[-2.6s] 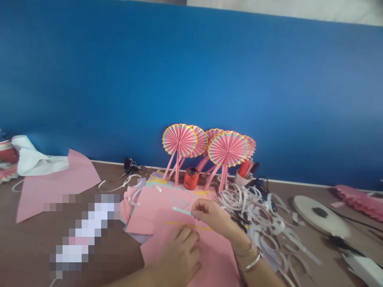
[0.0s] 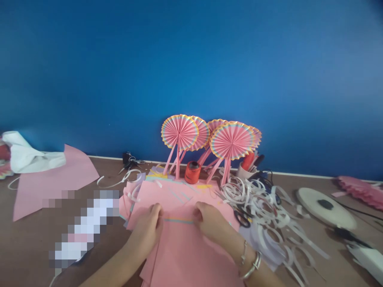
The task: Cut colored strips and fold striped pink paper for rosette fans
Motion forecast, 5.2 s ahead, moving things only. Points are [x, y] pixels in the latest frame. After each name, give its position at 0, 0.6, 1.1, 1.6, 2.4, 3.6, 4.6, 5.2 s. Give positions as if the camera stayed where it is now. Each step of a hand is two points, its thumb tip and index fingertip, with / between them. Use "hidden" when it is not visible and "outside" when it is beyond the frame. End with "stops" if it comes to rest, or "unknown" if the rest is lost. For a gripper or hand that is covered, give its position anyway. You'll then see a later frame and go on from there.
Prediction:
left hand: [156, 218]/[162, 219] [192, 258]/[197, 248] [196, 256]/[198, 248] [195, 256]/[196, 250] [194, 256]/[197, 250] [191, 251]/[198, 250] [193, 251]/[196, 246] [193, 252]/[195, 246]
right hand: [201, 222]/[196, 219] [206, 199]/[202, 203] [184, 198]/[180, 198] [200, 190]/[196, 191] [201, 190]/[198, 193] [211, 224]/[205, 226] [211, 224]/[202, 219] [211, 224]/[204, 218]

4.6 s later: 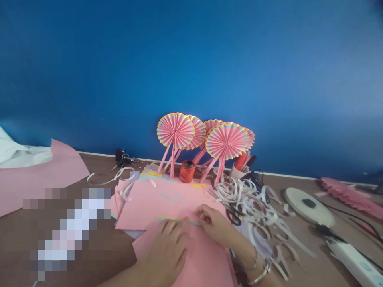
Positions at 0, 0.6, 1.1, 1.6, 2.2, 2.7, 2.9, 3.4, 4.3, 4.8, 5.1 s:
right hand: [203, 222]/[195, 217] [203, 222]/[196, 217] [202, 223]/[196, 216] [202, 222]/[196, 216] [202, 223]/[196, 216] [202, 223]/[195, 216] [203, 223]/[197, 217] [209, 224]/[203, 219] [226, 222]/[218, 219] [231, 218]/[231, 223] [230, 228]/[230, 232]

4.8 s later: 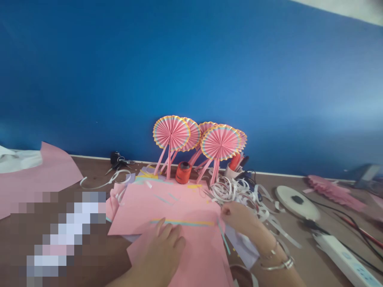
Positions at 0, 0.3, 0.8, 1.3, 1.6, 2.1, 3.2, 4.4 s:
left hand: [179, 251]/[182, 243] [182, 252]/[187, 242] [194, 256]/[203, 243] [199, 251]/[206, 241] [200, 248]/[206, 242] stops
right hand: [226, 216]/[226, 221] [225, 226]/[225, 230] [221, 225]/[222, 229] [221, 225]/[218, 226] [217, 222]/[211, 222] [218, 226]/[210, 220] stops

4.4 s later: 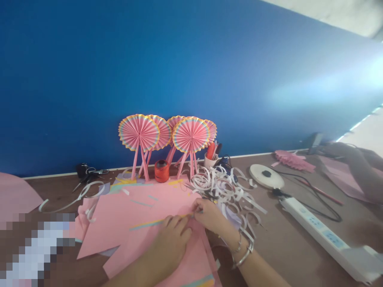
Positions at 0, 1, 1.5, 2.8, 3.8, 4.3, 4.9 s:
pink paper sheet with striped edges: [171, 254] [171, 254] [174, 248] [173, 240] [147, 229] [129, 233] [100, 239]
left hand: [186, 241]/[190, 235] [183, 239]/[191, 231] [172, 215]/[178, 207] [166, 208]/[173, 199] [140, 181]/[142, 177] unknown
right hand: [197, 215]/[192, 212] [200, 215]/[196, 215] [200, 211]/[194, 212] [200, 194]/[197, 199] [208, 189]/[205, 188] [151, 236]/[145, 215] [155, 207]/[145, 202]

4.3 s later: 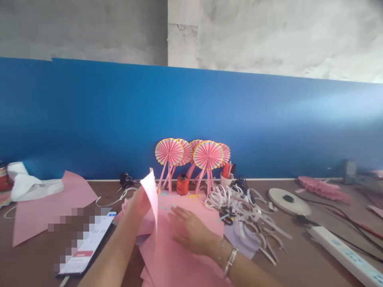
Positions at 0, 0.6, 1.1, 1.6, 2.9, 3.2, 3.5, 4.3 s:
pink paper sheet with striped edges: [168, 212] [157, 209] [177, 223] [188, 200] [192, 203] stops
right hand: [176, 234]/[170, 217] [181, 207]/[172, 205] [198, 211]/[200, 216] [212, 202]/[214, 207] [211, 203]/[207, 201] stops

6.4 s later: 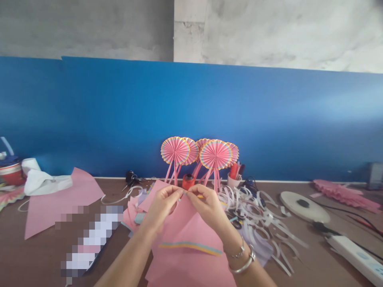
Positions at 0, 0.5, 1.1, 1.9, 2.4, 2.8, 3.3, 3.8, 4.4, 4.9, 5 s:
pink paper sheet with striped edges: [189, 224] [192, 233] [192, 232] [193, 231] [190, 229] [197, 206] [193, 214] [191, 221] [188, 221] stops
left hand: [185, 189]/[183, 196] [184, 193]/[181, 200] [188, 193]/[182, 202] [187, 193]/[186, 202] [184, 191]/[184, 197] [173, 183]/[175, 180] [171, 194]/[168, 181] [176, 248]/[179, 253] [177, 251]/[178, 256] [174, 246]/[174, 255] [173, 245]/[173, 254]
right hand: [188, 192]/[186, 198] [187, 194]/[189, 200] [189, 196]/[191, 201] [192, 197]/[191, 201] [191, 193]/[189, 198] [207, 182]/[207, 189] [210, 220]/[209, 200] [209, 230]/[208, 224] [216, 242]/[213, 247] [214, 240]/[216, 248] [214, 239]/[216, 246]

